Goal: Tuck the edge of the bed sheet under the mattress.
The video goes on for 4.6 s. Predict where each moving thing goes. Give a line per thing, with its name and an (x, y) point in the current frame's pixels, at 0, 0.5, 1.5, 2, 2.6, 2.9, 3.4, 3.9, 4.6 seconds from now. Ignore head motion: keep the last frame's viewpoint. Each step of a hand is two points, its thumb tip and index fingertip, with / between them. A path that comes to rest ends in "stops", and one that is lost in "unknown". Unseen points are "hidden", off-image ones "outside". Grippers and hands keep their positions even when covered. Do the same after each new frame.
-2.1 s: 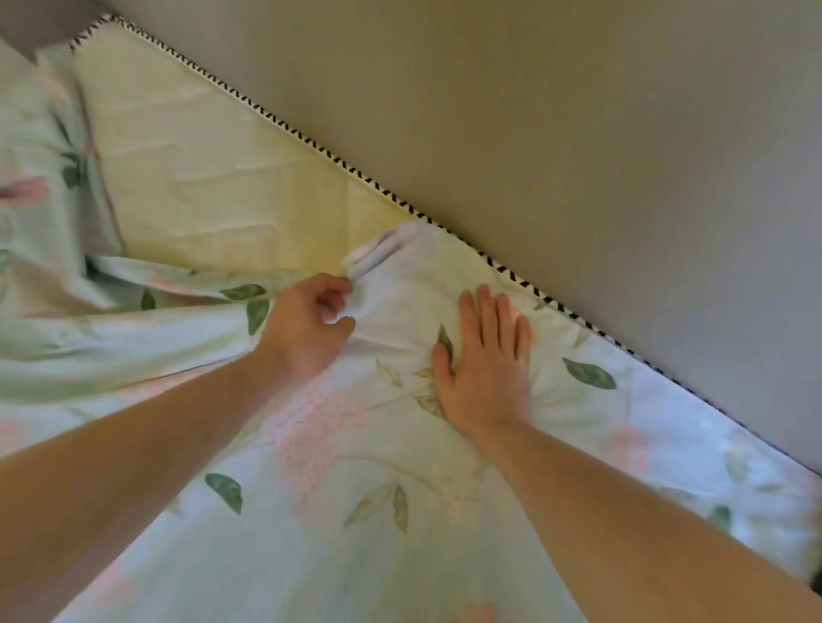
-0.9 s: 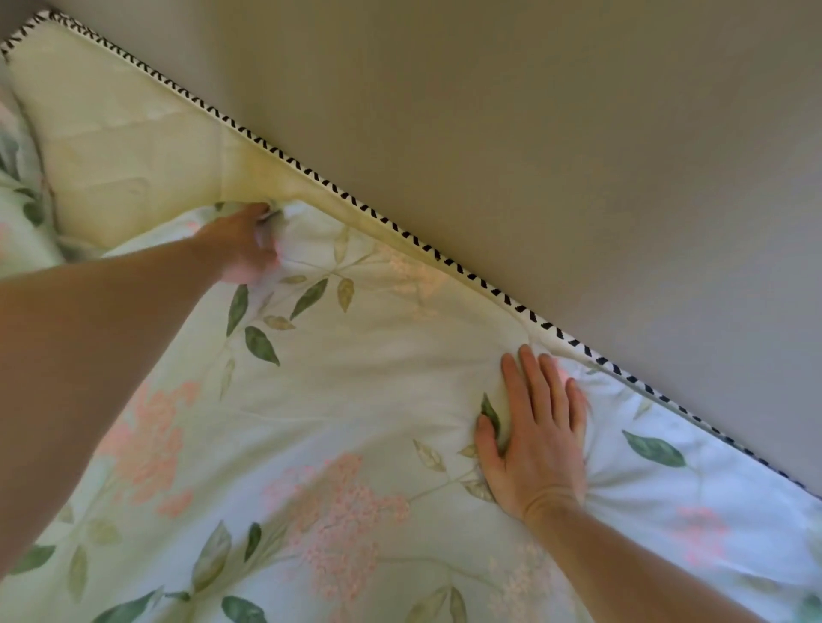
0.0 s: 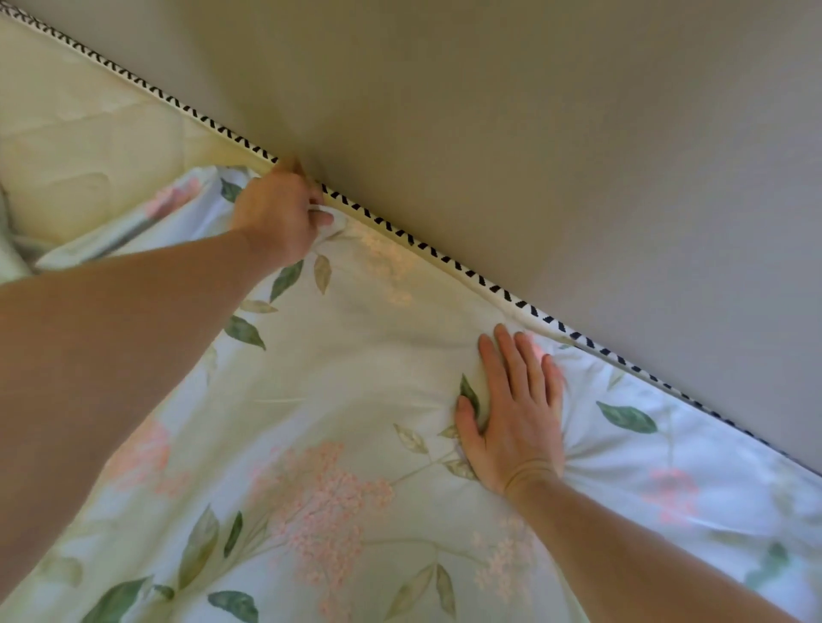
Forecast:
pale blue floral bed sheet: (372, 443) (424, 456) (493, 500) (498, 512) (408, 622) outside outside outside outside
left hand: (321, 212)/(316, 213) (425, 395)/(399, 338) (426, 394)/(395, 336) (434, 394)/(398, 336) outside outside outside outside outside
right hand: (466, 395)/(491, 338) (464, 393)/(488, 335) (709, 525)/(765, 488) (697, 522)/(752, 480) (717, 620)/(786, 570) outside outside outside outside

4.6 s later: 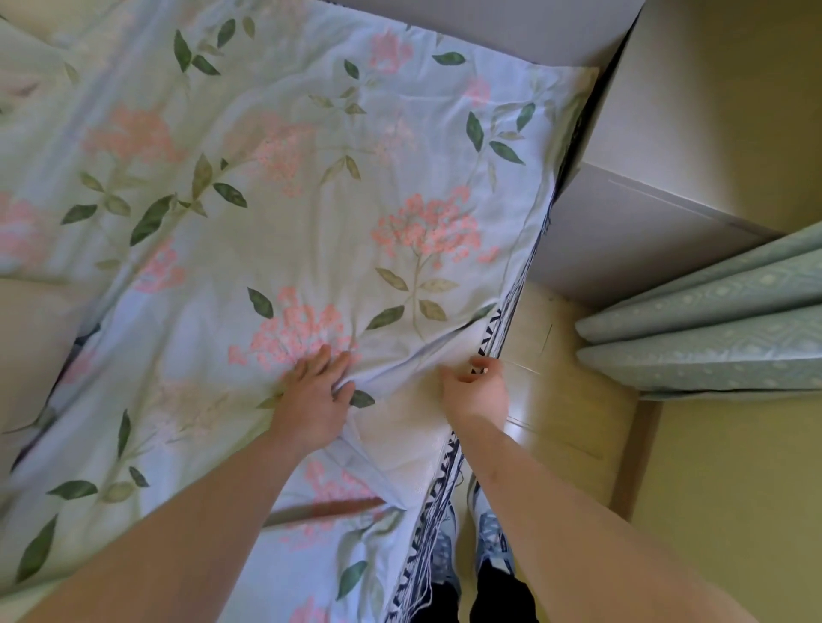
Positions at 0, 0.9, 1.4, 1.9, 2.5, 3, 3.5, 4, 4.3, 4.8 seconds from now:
pale blue floral bed sheet: (257, 263) (263, 267) (264, 265) (288, 215) (316, 194) (317, 190) (332, 183) (297, 202) (288, 220) (246, 320)
left hand: (349, 378)/(348, 351) (388, 412)/(386, 377) (397, 438)/(387, 400) (403, 294)/(331, 231) (410, 280)/(328, 233) (408, 275)/(326, 231) (412, 277)/(330, 231) (409, 276)/(328, 229) (410, 275)/(328, 227) (332, 428)/(315, 369)
right hand: (446, 363)/(467, 357) (465, 363)/(461, 370) (448, 399)/(464, 404) (466, 230)/(503, 185) (475, 131)/(535, 105) (495, 90)/(549, 82) (566, 65)/(585, 52) (445, 199)/(466, 159) (418, 345)/(454, 307) (402, 376)/(448, 337)

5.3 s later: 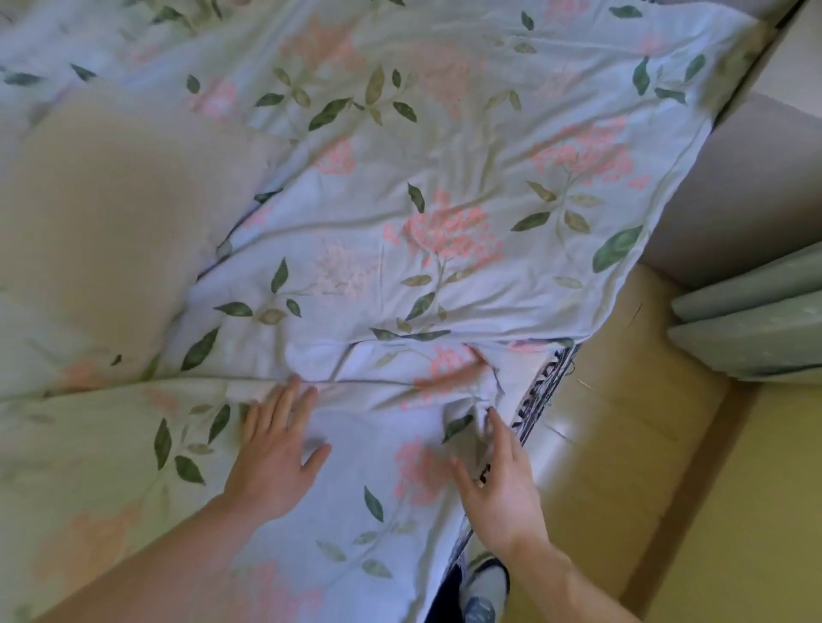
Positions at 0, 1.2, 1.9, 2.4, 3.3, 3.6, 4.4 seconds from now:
pale blue floral bed sheet: (353, 276) (292, 382) (324, 382) (310, 377) (166, 487) (138, 535) outside
left hand: (324, 438)/(306, 389) outside (340, 458)/(306, 439) (307, 460)/(296, 480) (161, 571)/(154, 611) outside outside
right hand: (454, 455)/(491, 407) outside (456, 507)/(490, 455) (447, 530)/(483, 467) outside/(346, 609) outside outside

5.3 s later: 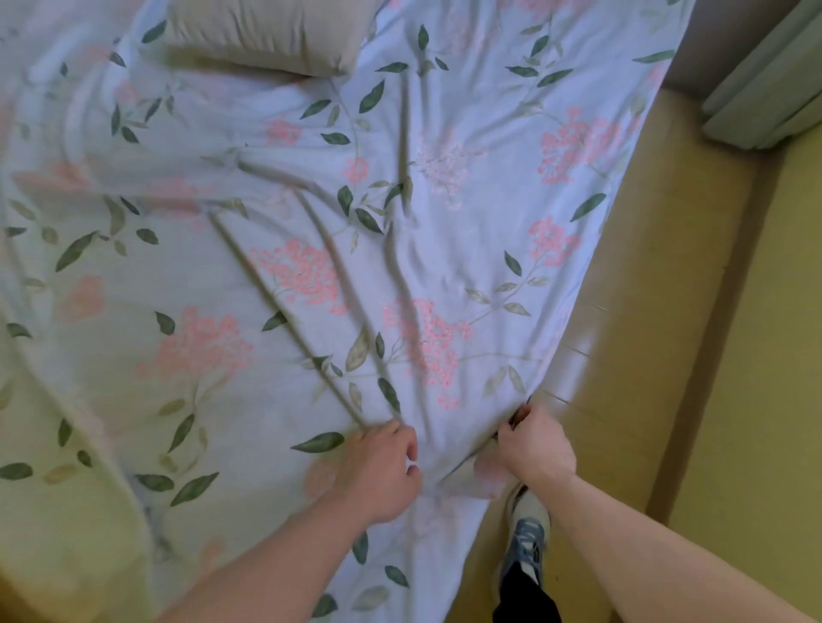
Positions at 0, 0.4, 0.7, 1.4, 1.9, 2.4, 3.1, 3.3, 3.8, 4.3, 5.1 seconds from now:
pale blue floral bed sheet: (289, 283) (276, 309) (295, 305) (294, 301) (261, 340) (222, 376) (234, 382) (223, 387) (217, 415) (185, 434) (196, 445)
left hand: (416, 458)/(415, 454) (338, 430)/(314, 375) (338, 433)/(313, 377) (342, 431)/(317, 375) (286, 415)/(281, 422) (163, 491)/(170, 494) (211, 542)/(195, 539) outside/(198, 600) outside outside outside
right hand: (509, 419)/(515, 418) (398, 460)/(459, 404) (396, 454)/(461, 407) (411, 450)/(471, 403) (452, 544)/(448, 569) outside outside/(401, 613) outside outside outside outside

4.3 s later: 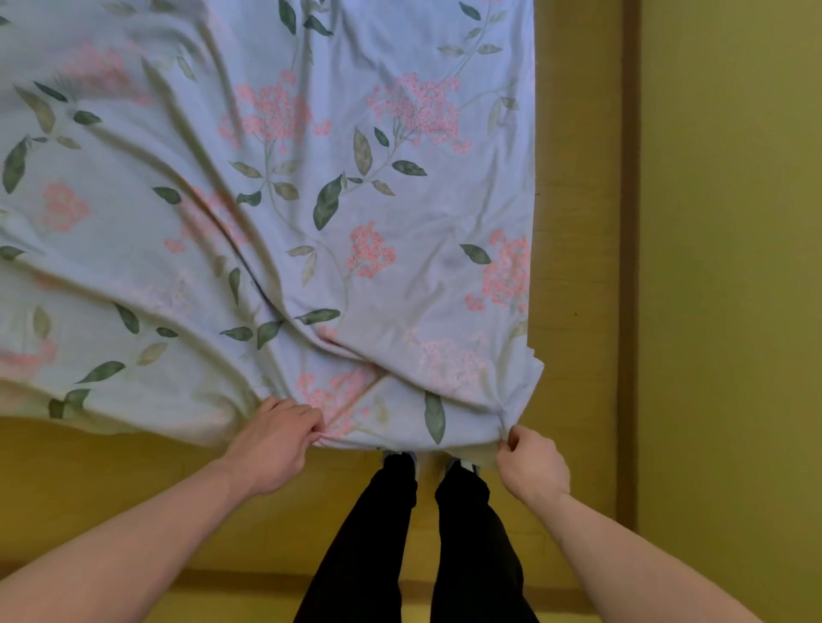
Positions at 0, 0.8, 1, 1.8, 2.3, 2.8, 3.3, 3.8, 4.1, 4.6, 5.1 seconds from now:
pale blue floral bed sheet: (270, 225) (285, 230) (297, 233) (302, 209) (258, 184) (219, 185) (194, 190) (188, 192) (179, 199) (182, 190) (149, 197)
left hand: (320, 427)/(321, 433) (380, 388)/(387, 373) (424, 372)/(432, 355) (348, 362)/(339, 333) (295, 365)/(294, 377) (249, 360)/(216, 362) (199, 351)/(181, 368) (194, 330)/(177, 361) (166, 351)/(185, 319) (141, 343)/(143, 346) (104, 347)/(101, 348)
right hand: (508, 443)/(508, 456) (507, 407)/(520, 383) (510, 424)/(519, 435) (533, 423)/(561, 391) (464, 393)/(497, 340) (394, 410)/(400, 352) (359, 403)/(382, 356) (353, 389)/(385, 348) (275, 424)/(323, 380) (250, 420)/(307, 387) (169, 415)/(170, 428)

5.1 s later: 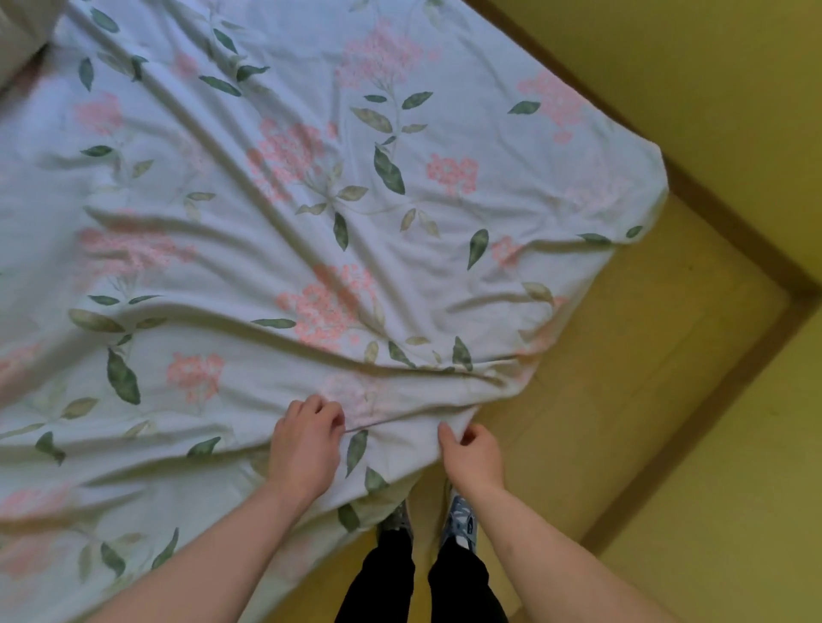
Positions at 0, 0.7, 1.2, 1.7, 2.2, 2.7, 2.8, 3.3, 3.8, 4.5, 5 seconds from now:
pale blue floral bed sheet: (270, 270) (272, 297) (236, 334) (130, 380) (92, 426) (19, 493) (23, 500) (12, 498) outside outside outside
left hand: (337, 429)/(337, 429) (312, 539)/(323, 540) (285, 610)/(275, 611) outside/(162, 596) outside outside outside outside outside outside outside
right hand: (442, 422)/(449, 436) (415, 561)/(447, 590) (390, 567)/(400, 573) (238, 609)/(302, 552) (274, 598)/(283, 605) outside outside outside outside outside outside

